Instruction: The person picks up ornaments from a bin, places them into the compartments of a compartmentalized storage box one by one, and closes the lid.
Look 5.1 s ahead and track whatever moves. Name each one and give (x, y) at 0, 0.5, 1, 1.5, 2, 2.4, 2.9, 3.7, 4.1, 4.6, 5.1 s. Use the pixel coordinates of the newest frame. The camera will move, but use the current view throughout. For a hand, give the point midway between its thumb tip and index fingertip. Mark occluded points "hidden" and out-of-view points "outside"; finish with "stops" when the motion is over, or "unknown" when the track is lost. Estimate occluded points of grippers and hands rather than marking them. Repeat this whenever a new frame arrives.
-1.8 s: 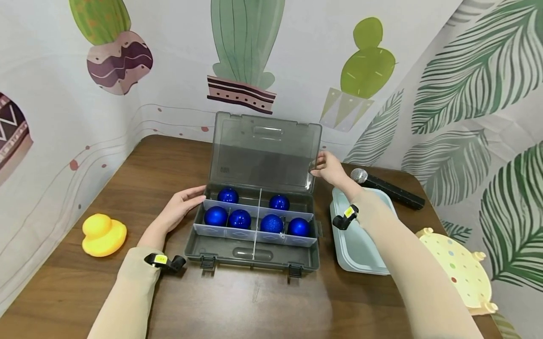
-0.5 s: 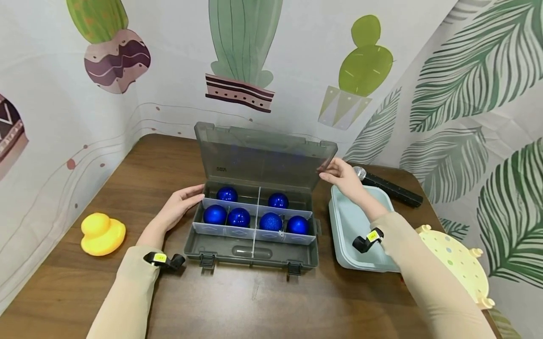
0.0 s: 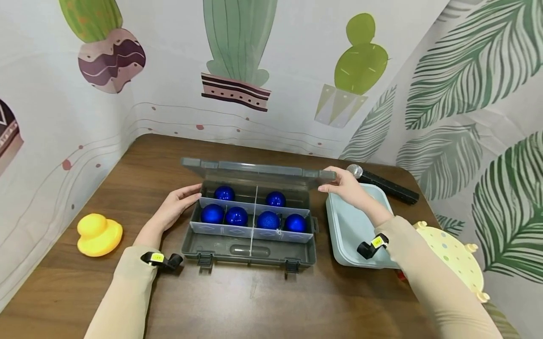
gray compartment storage box with hinged lid: (255, 207) (253, 214) (253, 217) (252, 220) stops
right hand: (320, 183) (322, 196) (316, 206) (312, 211) (311, 214) (309, 216) (309, 217) (287, 207) (262, 207) (235, 229) (226, 242)

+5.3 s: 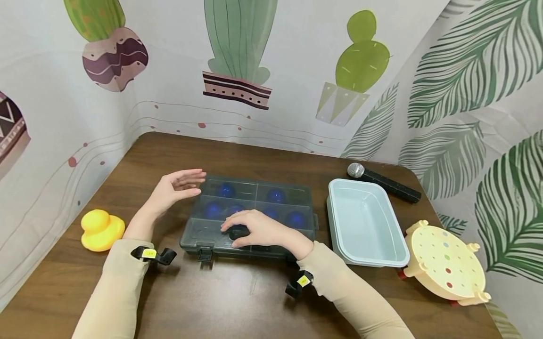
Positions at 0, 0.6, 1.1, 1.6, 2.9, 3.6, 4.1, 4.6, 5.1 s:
left hand: (201, 182) (209, 217) (210, 226) stops
right hand: (226, 239) (227, 239) (227, 240) (224, 240) (205, 252) (204, 249) stops

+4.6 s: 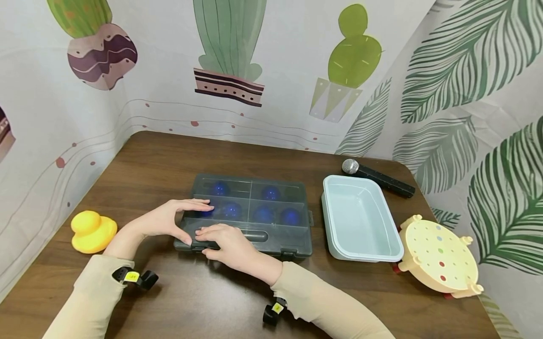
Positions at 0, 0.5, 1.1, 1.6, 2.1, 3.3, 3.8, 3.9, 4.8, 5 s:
left hand: (202, 227) (202, 227) (202, 227) (206, 219) (227, 216) (278, 238) stops
right hand: (200, 245) (200, 246) (200, 246) (207, 245) (248, 231) (291, 237) (291, 236) (291, 237) (291, 242) (289, 247)

